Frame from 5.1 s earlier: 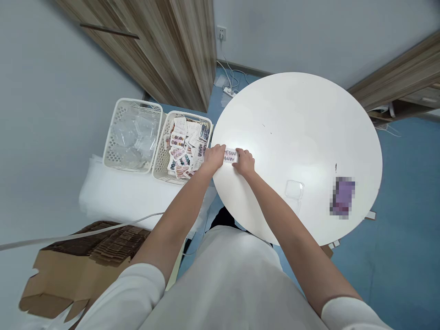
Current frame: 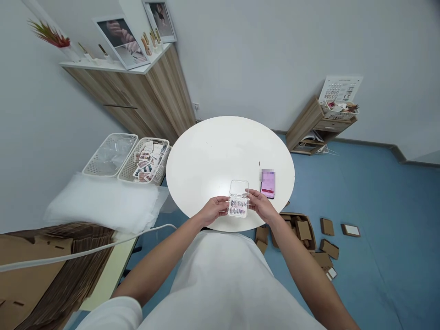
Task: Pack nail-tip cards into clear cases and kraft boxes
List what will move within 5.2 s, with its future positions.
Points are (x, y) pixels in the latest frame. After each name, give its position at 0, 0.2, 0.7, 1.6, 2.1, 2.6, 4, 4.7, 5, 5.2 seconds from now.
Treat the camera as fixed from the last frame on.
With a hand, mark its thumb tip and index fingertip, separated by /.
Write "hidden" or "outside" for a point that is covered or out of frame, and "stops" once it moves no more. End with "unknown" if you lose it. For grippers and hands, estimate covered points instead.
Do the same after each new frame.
nail-tip card: (238, 208) (236, 208) (226, 210) (229, 204) (233, 195) (234, 192) (225, 193) (181, 178) (179, 171) (179, 169)
clear plastic hinged case: (239, 201) (237, 200) (228, 202) (231, 199) (234, 195) (234, 192) (225, 193) (182, 178) (180, 171) (179, 169)
left hand: (230, 204)/(231, 201) (227, 204)/(230, 200) (216, 204)/(221, 202) (219, 197)/(225, 195) (223, 192)/(229, 191) (228, 198)/(227, 187) (223, 205)/(221, 182) (175, 184)/(178, 167) (174, 176)/(174, 163) (174, 175)/(174, 163)
right hand: (250, 195)/(246, 191) (247, 197)/(244, 192) (240, 195)/(238, 193) (243, 192)/(240, 188) (245, 192)/(241, 186) (245, 194)/(245, 188) (232, 193)/(233, 187) (184, 186)/(184, 172) (182, 178)/(183, 165) (182, 176)/(182, 164)

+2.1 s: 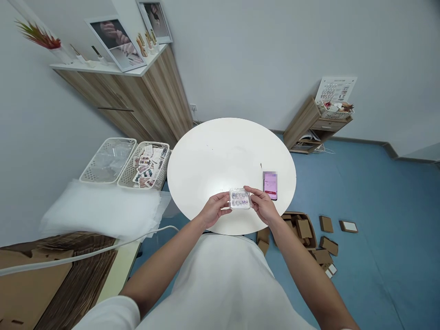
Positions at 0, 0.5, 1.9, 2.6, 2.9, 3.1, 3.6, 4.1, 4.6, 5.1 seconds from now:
nail-tip card: (239, 199) (239, 196) (230, 196) (183, 182) (180, 175) (180, 173) stops
clear plastic hinged case: (239, 199) (239, 196) (230, 196) (183, 181) (180, 174) (180, 172) stops
left hand: (229, 196)/(234, 195) (234, 202)/(232, 191) (228, 209)/(225, 186) (178, 189)/(180, 171) (176, 181)/(175, 167) (175, 179)/(175, 167) (175, 178)/(174, 166) (175, 179)/(173, 167) (173, 186)/(170, 178) (163, 220)/(160, 214)
right hand: (251, 195)/(246, 189) (251, 198)/(250, 191) (237, 197)/(237, 190) (187, 190)/(186, 176) (184, 182)/(185, 169) (184, 180)/(183, 168) (183, 178)/(184, 166) (183, 180)/(185, 165) (192, 192)/(195, 179) (187, 210)/(185, 208)

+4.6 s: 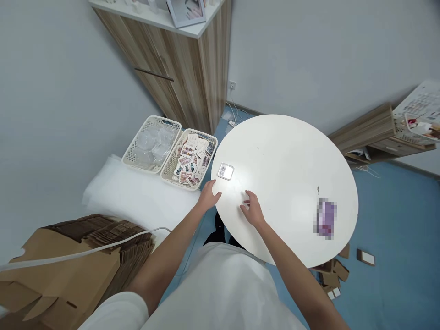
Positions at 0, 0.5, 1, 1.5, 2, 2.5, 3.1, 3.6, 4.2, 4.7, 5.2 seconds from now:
white foam wrap sheet: (139, 194) (139, 194) (139, 194) (139, 194) (142, 203) (139, 206) (136, 204) (138, 204) (135, 213) (177, 216) (271, 238)
left hand: (220, 193)/(216, 180) (210, 233)/(204, 222) (182, 251)/(176, 242) (172, 239)/(169, 229) (161, 239)/(166, 240) (154, 241)/(159, 233) (150, 236)/(160, 230) (153, 236)/(157, 233) (146, 232)/(149, 226) (190, 234)/(191, 214) (266, 248)/(271, 227)
right hand: (243, 207)/(246, 192) (237, 228)/(232, 223) (213, 235)/(207, 229) (176, 248)/(171, 239) (166, 241)/(168, 235) (179, 230)/(193, 207) (167, 246)/(161, 233) (165, 231)/(167, 230) (178, 240)/(168, 248) (244, 215)/(231, 212) (297, 210)/(297, 196)

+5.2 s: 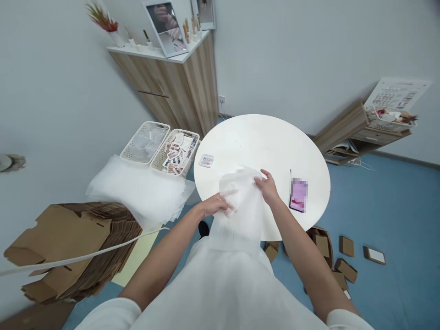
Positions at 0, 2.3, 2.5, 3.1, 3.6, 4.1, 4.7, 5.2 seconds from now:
nail-tip card: (206, 161) (206, 161) (206, 161) (206, 161) (206, 161) (206, 161) (211, 166) (235, 189)
clear plastic hinged case: (206, 161) (206, 161) (206, 161) (206, 161) (206, 161) (206, 161) (211, 166) (235, 189)
white foam wrap sheet: (239, 206) (250, 188) stops
left hand: (229, 209)/(238, 196) (236, 208)/(238, 196) (236, 208)/(238, 196) (233, 205)/(235, 194) (233, 205)/(235, 195) (203, 169)/(199, 161) (203, 169)/(205, 163) (227, 197)/(232, 178)

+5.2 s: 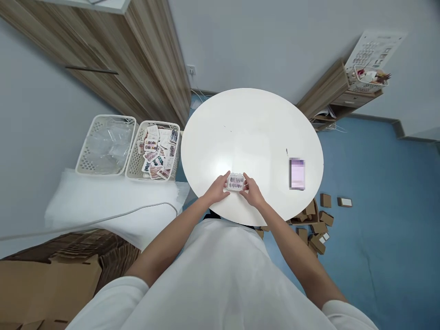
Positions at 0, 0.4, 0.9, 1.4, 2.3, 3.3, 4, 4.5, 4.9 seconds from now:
nail-tip card: (236, 182) (252, 196) (250, 193) (250, 193) (250, 194) hidden hidden hidden hidden
clear plastic hinged case: (236, 182) (253, 196) (251, 193) (251, 193) (252, 193) (252, 193) hidden hidden hidden
white foam wrap sheet: (244, 174) (244, 174) (244, 174) (244, 174) (248, 175) (246, 177) (247, 177) (246, 178) (246, 191)
left hand: (229, 193)/(230, 172) (245, 204)/(247, 186) (247, 202)/(247, 188) unknown
right hand: (241, 191)/(243, 173) (258, 204)/(259, 187) (257, 202)/(256, 186) (258, 202)/(258, 186) (266, 209)/(264, 211) (265, 188)/(264, 191) (261, 199)/(259, 193) (256, 201)/(254, 193) (258, 213)/(257, 205)

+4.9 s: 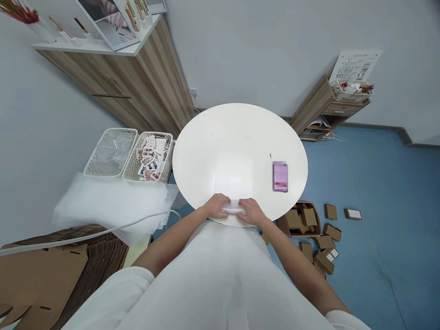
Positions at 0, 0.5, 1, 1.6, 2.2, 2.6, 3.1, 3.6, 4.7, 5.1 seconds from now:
left hand: (226, 213)/(231, 204) (229, 205)/(231, 200) (225, 196)/(225, 193) (221, 194)/(219, 182) (228, 206)/(234, 195) (227, 210)/(230, 202) (224, 193)/(224, 190) (222, 188)/(216, 183) (231, 207)/(235, 192) (237, 211)/(238, 195)
right hand: (238, 213)/(238, 206) (239, 206)/(239, 201) (243, 198)/(243, 195) (247, 195)/(248, 186) (239, 207)/(236, 199) (237, 211)/(235, 204) (238, 195)/(239, 187) (246, 193)/(248, 186) (246, 187)/(253, 185) (247, 188)/(250, 190)

